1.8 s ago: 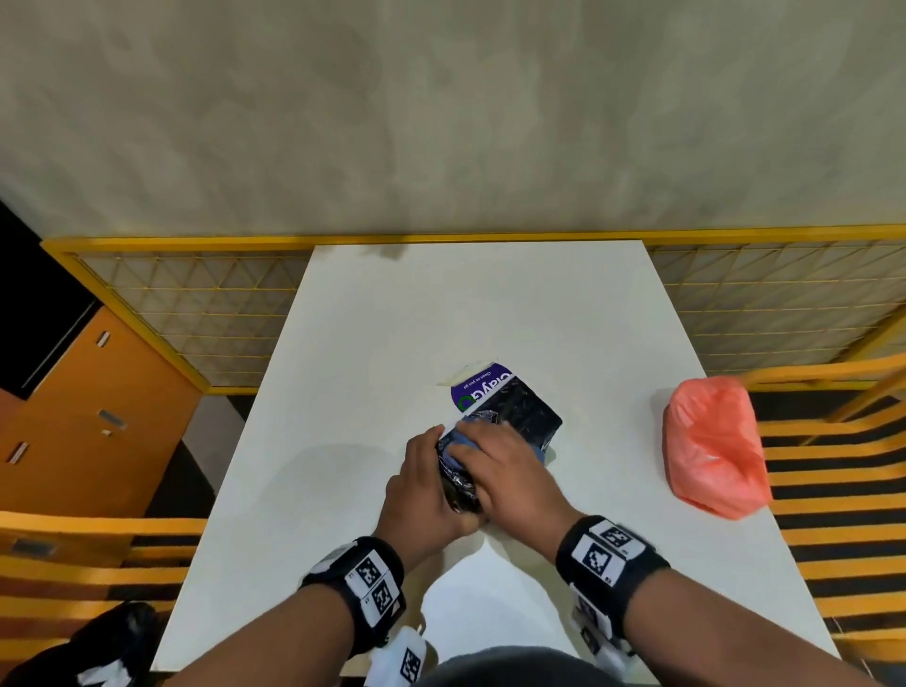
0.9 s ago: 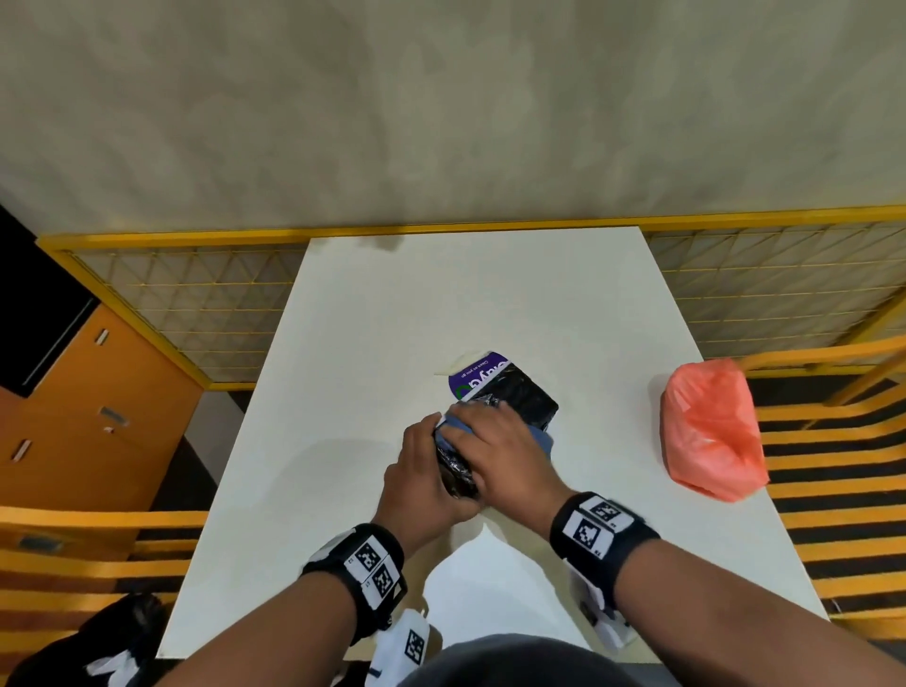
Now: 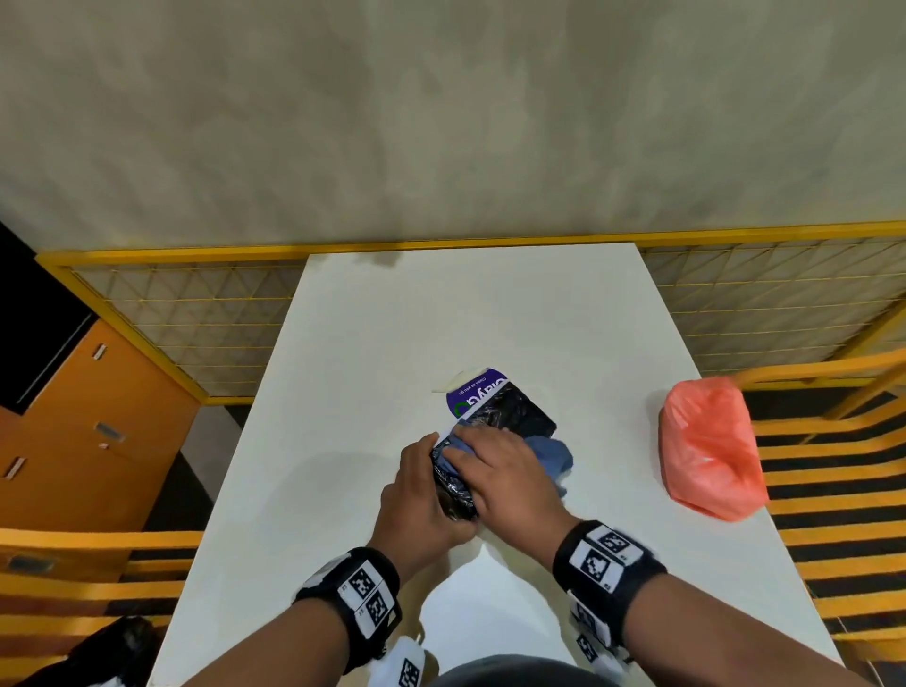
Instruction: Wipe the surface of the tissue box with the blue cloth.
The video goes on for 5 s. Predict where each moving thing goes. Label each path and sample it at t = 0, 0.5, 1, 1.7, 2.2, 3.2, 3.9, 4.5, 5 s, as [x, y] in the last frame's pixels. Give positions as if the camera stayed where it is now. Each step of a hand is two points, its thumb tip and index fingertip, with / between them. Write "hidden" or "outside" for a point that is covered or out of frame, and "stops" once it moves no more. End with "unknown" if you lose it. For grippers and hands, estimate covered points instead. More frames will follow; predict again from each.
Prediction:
black tissue box: [493, 439] [487, 450] [524, 453] [478, 443] [474, 437] [457, 447] [454, 455] [465, 442] [458, 447]
white lid with oval slot: [469, 411] [469, 413] hidden hidden hidden [434, 406] [437, 405] [439, 404] [445, 397]
blue cloth: [535, 455] [551, 461] [582, 482] [480, 387] [522, 427] [475, 387] [504, 417] [490, 377] [481, 392]
left hand: [481, 523]/[437, 438] [488, 529]/[438, 434] [564, 448]/[506, 356] [498, 453]/[469, 376] [482, 473]/[443, 392] [469, 493]/[425, 412] stops
right hand: [472, 479]/[449, 455] [538, 397]/[527, 385] [603, 446]/[610, 441] [496, 406]/[472, 381] [513, 392]/[488, 366] [479, 413]/[460, 391] [456, 456]/[438, 433] [502, 391]/[481, 369] [490, 424]/[475, 397]

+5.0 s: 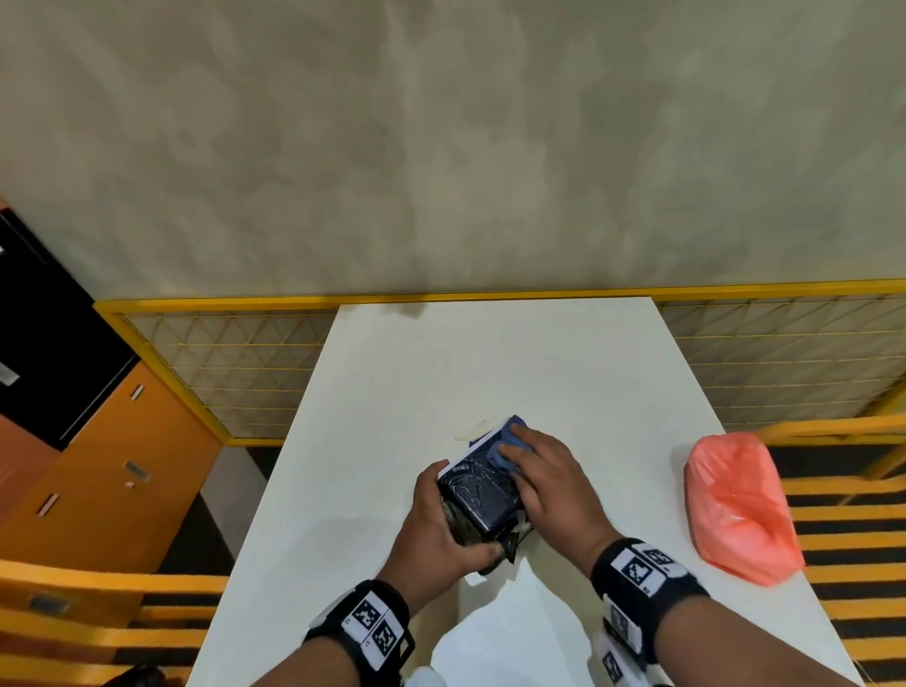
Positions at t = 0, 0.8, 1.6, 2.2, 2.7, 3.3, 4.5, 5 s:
black tissue box: [484, 497] [522, 490] [499, 525] [488, 532] [513, 529] [509, 527] [506, 507] [506, 517]
blue cloth: [507, 443] [605, 529] [530, 483] [546, 497] [581, 510] [560, 529] [566, 549] [566, 529]
left hand: [500, 551]/[452, 467] [534, 538]/[492, 420] [486, 520]/[460, 467] [487, 518]/[448, 466] [487, 518]/[454, 466] [487, 516]/[454, 466] [493, 506]/[449, 468] [492, 508]/[456, 462]
right hand: [516, 475]/[500, 447] [629, 486]/[617, 471] [546, 513]/[525, 475] [495, 516]/[473, 487] [603, 523]/[577, 489] [585, 571]/[552, 534] [512, 584]/[481, 545] [578, 522]/[549, 491]

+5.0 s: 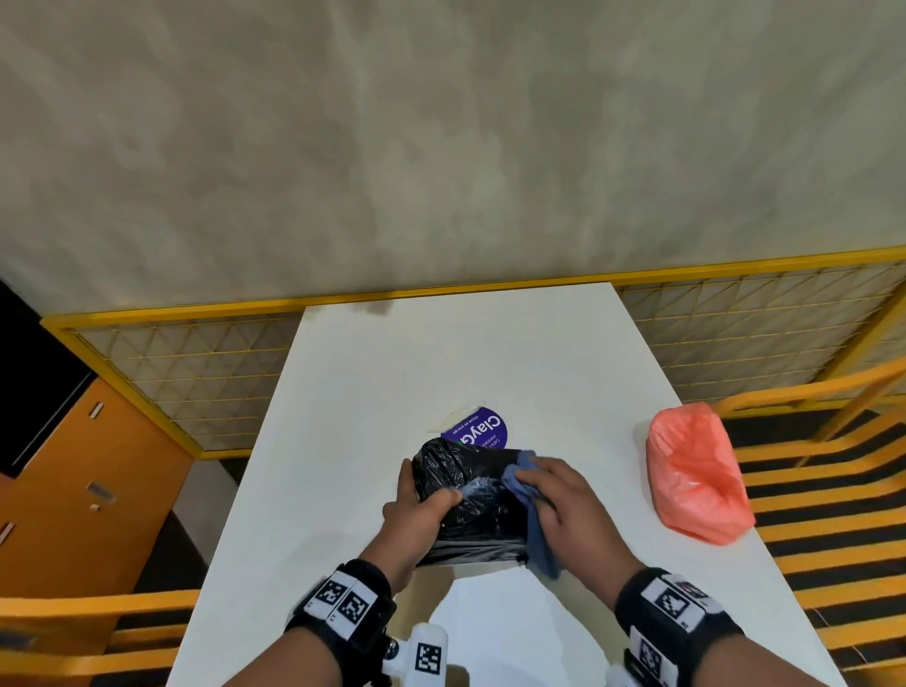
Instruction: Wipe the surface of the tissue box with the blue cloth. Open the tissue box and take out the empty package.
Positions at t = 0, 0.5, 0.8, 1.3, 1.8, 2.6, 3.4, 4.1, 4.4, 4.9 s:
black tissue box: [476, 501] [460, 514] [462, 503] [468, 510] [467, 509] [464, 496] [499, 478] [488, 496] [484, 497] [448, 484]
white lid with oval slot: hidden hidden hidden hidden hidden hidden hidden [485, 462] [482, 463] [440, 443]
blue cloth: [532, 507] [483, 476] [492, 477] [474, 475] [496, 468] [571, 629] [523, 662] stops
left hand: [461, 493]/[425, 452] [443, 496]/[419, 457] [452, 497]/[406, 457] [456, 496]/[415, 456] [452, 501]/[418, 461] [443, 486]/[398, 450] [470, 496]/[415, 422] [447, 535]/[430, 478] [442, 532]/[425, 482] [422, 502]/[406, 441]
right hand: [544, 499]/[515, 472] [452, 482]/[418, 473] [495, 452]/[462, 433] [489, 487]/[457, 458] [516, 490]/[491, 461] [565, 582]/[541, 576] [578, 435]/[540, 460] [546, 487]/[545, 462] [543, 489]/[539, 460] [505, 468]/[498, 427]

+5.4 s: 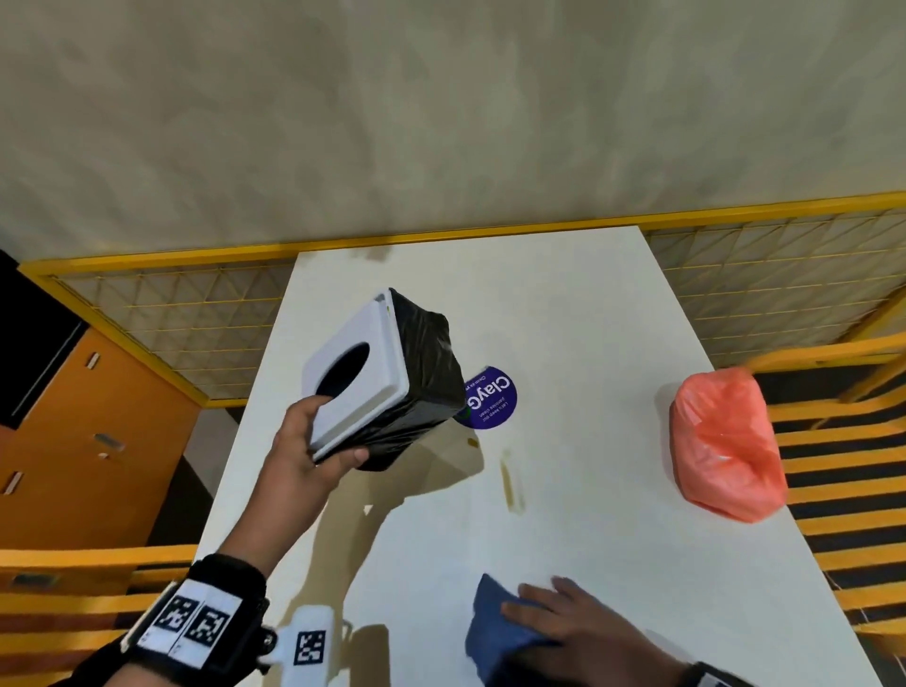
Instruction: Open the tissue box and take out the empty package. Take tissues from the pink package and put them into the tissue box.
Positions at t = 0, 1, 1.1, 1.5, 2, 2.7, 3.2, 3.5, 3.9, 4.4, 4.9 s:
black tissue box: [411, 385] [386, 380] [400, 380] [466, 464] [478, 482] [491, 474] [491, 475] [502, 471] [477, 456] stops
white lid with oval slot: [354, 373] [326, 370] [342, 369] [453, 424] [467, 447] [477, 442] [477, 442] [470, 420] [342, 429] [297, 493] [298, 493]
blue cloth: [503, 629] [383, 541] [393, 578] [476, 631] [492, 625] stops
left hand: [360, 451]/[333, 401] [341, 446]/[313, 402] [353, 445]/[324, 402] [434, 481]/[419, 424] [451, 498]/[435, 447] [504, 497]/[471, 427] [512, 490]/[490, 445] [501, 469]/[486, 414] [375, 477]/[355, 435] [320, 542]/[317, 497] [351, 553]/[327, 515]
right hand: [535, 642]/[513, 621] [382, 586]/[377, 540] [409, 618]/[393, 576] outside [535, 510]/[555, 435] [509, 497]/[521, 430] [499, 493]/[508, 430] [522, 498]/[515, 437] [524, 502]/[518, 436] [524, 501]/[549, 425] [680, 433]/[772, 393]

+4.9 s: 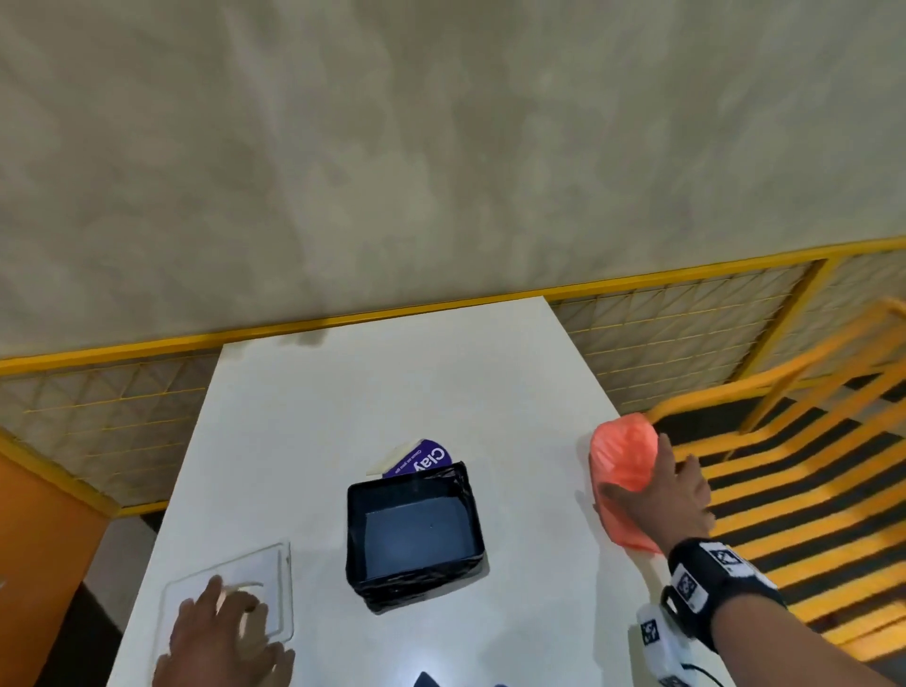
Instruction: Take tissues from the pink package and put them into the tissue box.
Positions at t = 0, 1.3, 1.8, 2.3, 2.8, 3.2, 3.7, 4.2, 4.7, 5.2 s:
pink plastic package: [630, 479] [576, 508] [578, 501] [582, 507] [598, 524] [605, 590] [610, 591] [597, 594] stops
left hand: [287, 667]/[259, 628] [564, 519]/[554, 502] [567, 513]/[556, 485] [570, 511]/[555, 486] [559, 522]/[556, 506] [564, 591]/[559, 552] [575, 585]/[609, 564] [565, 592]/[531, 566] [554, 572]/[581, 517] [549, 574]/[568, 530]
right hand: [599, 486]/[666, 440] [561, 537]/[609, 480] [581, 514]/[576, 482] [589, 496]/[586, 490] [664, 497]/[655, 499] [672, 573]/[667, 573] [681, 552]/[676, 547] [617, 585]/[604, 570] [610, 566]/[626, 585] [650, 605]/[627, 550]

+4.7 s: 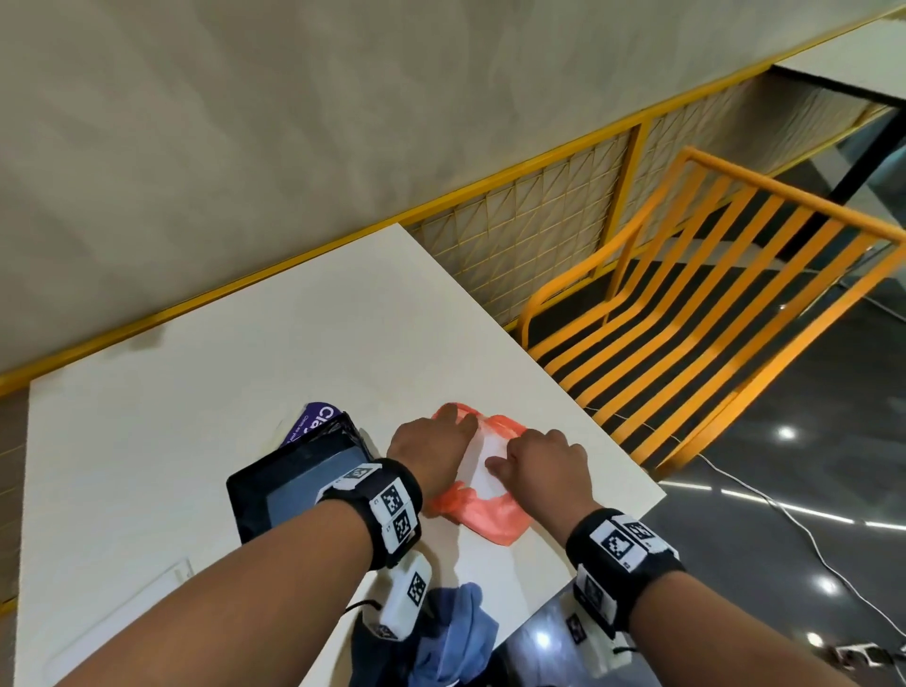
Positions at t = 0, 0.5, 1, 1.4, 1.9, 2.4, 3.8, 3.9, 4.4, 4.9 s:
stack of white tissues: [484, 465] [484, 465] [487, 461] [429, 454] [180, 482] [237, 514] [321, 484] stops
stack of white tissues: hidden hidden hidden hidden hidden hidden [491, 470] [491, 471] [491, 455] [437, 381]
left hand: [450, 477]/[465, 421] [449, 481]/[460, 437] [454, 480]/[470, 461] [448, 462]/[449, 445] [240, 448]/[221, 421] [246, 504]/[257, 463] [456, 475]/[466, 444] [452, 470]/[467, 450] [475, 466]/[476, 437] [386, 389]/[383, 365]
right hand: [496, 452]/[515, 463] [536, 471]/[510, 433] [522, 476]/[507, 454] [506, 461]/[509, 444] [348, 417]/[332, 392] [331, 450]/[312, 440] [522, 471]/[500, 452] [522, 473]/[506, 461] [515, 465]/[504, 462] [464, 360]/[457, 320]

